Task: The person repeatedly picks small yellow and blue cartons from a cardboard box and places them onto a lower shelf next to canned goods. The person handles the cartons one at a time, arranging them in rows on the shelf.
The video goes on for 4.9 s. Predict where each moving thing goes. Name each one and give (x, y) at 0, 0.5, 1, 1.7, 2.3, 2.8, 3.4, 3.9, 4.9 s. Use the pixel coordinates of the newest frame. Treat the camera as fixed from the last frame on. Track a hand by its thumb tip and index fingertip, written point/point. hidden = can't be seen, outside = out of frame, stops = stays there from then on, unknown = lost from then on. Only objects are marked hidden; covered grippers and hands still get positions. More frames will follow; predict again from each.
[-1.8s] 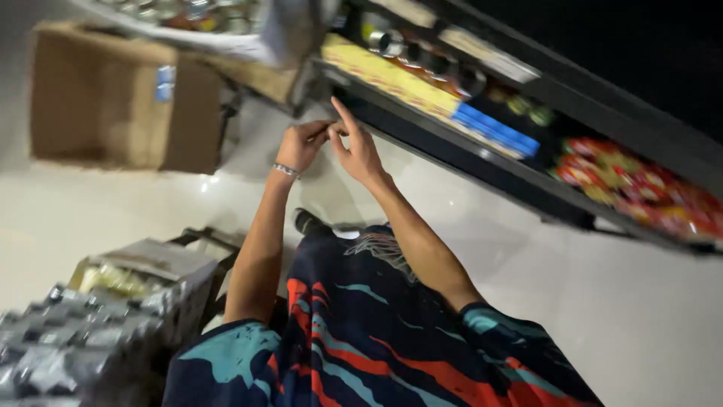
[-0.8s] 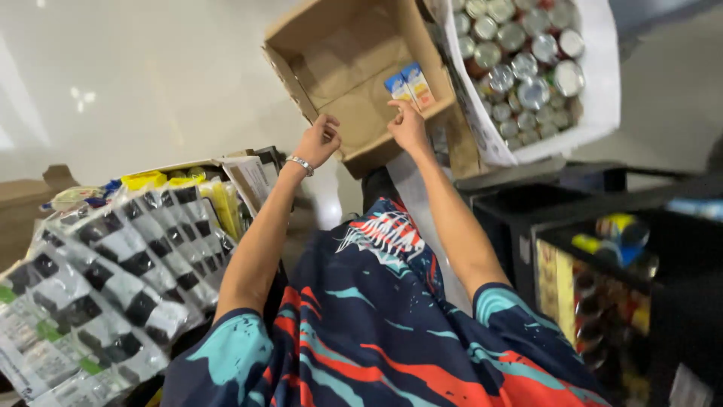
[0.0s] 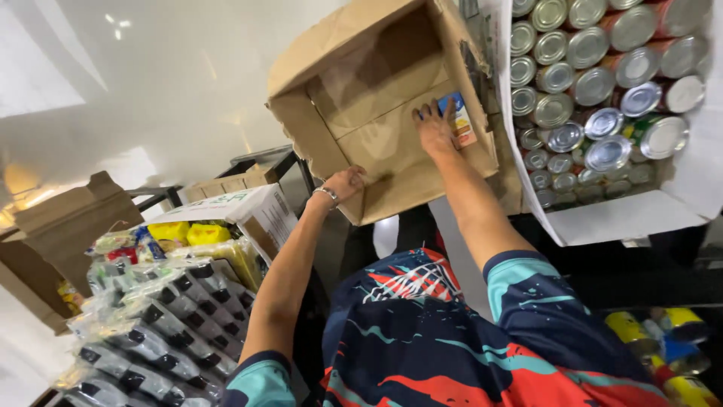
small blue and white carton: (435, 118) (428, 127) (426, 182) (422, 293) (452, 385) outside outside outside outside
left hand: (359, 184)/(362, 174) (367, 171)/(370, 165) (373, 191)/(378, 177) (432, 277)/(440, 252) (447, 353)/(459, 345) outside outside outside outside
right hand: (431, 136)/(416, 108) (411, 136)/(408, 117) (407, 160)/(410, 141) (448, 327)/(466, 332) outside outside outside outside outside

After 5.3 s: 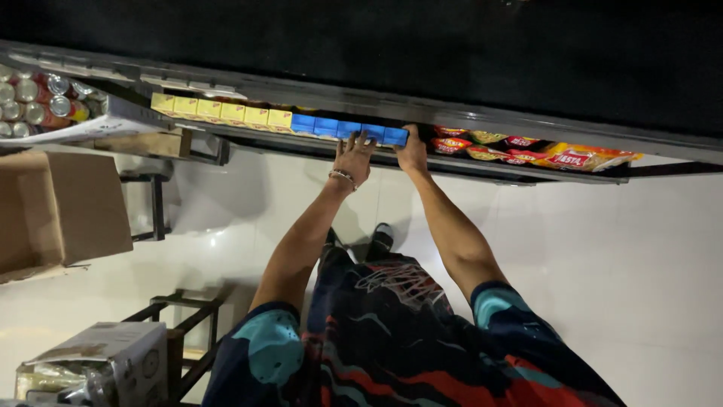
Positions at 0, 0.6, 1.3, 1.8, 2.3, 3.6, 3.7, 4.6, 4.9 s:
small blue and white carton: (57, 176) (57, 176) (57, 176) (57, 176) (57, 176) (61, 166) (76, 162) (93, 179) (54, 213)
left hand: (365, 162)/(373, 139) (367, 164)/(375, 140) (355, 175)/(353, 140) (156, 238)/(154, 219) (50, 300)/(47, 289) (42, 234)/(47, 234) (44, 233)/(50, 232) (84, 235)/(88, 233) (31, 223)/(17, 238)
right hand: (393, 143)/(405, 128) (393, 144)/(404, 128) (363, 172)/(383, 143) (162, 224)/(152, 223) (34, 298)/(28, 299) (55, 190)/(54, 181) (73, 177)/(63, 173) (82, 184)/(75, 184) (44, 207)/(28, 204)

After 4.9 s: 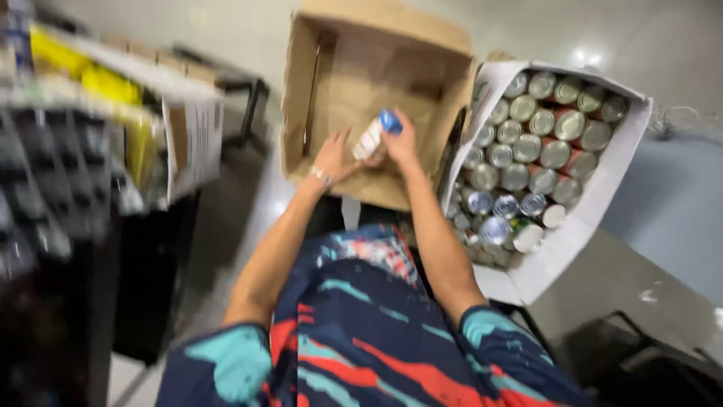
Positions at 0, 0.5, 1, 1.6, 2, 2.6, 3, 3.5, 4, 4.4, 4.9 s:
small blue and white carton: (376, 135) (283, 179) (148, 325) outside outside outside outside outside outside outside outside
left hand: (359, 159)/(347, 128) (285, 174)/(277, 148) (111, 328)/(137, 288) outside outside outside outside outside outside outside outside
right hand: (384, 136)/(397, 112) (298, 153)/(277, 126) (139, 289)/(122, 263) outside outside outside outside outside outside outside outside

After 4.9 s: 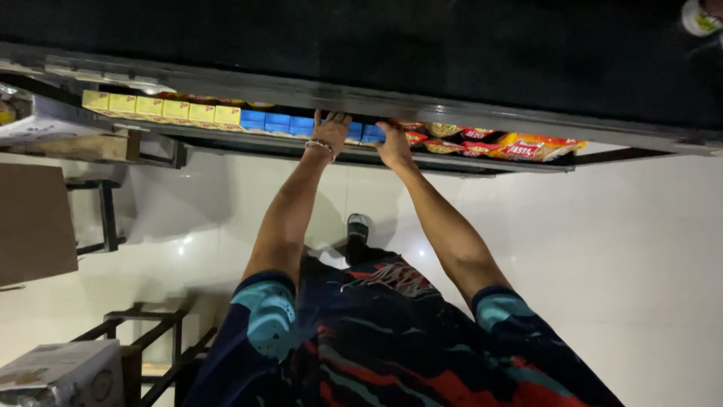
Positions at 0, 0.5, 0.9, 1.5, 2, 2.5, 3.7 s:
open brown cardboard box: (32, 224) (32, 224) (32, 224) (32, 224) (32, 224) (32, 224) (49, 225)
left hand: (341, 128)/(347, 116) (341, 130)/(349, 114) (343, 135)/(345, 113) (251, 180)/(250, 159) (100, 294)/(98, 282) outside outside
right hand: (372, 142)/(377, 122) (373, 139)/(378, 119) (367, 141)/(374, 115) (255, 191)/(242, 181) (95, 322)/(80, 318) outside (51, 233)/(56, 199)

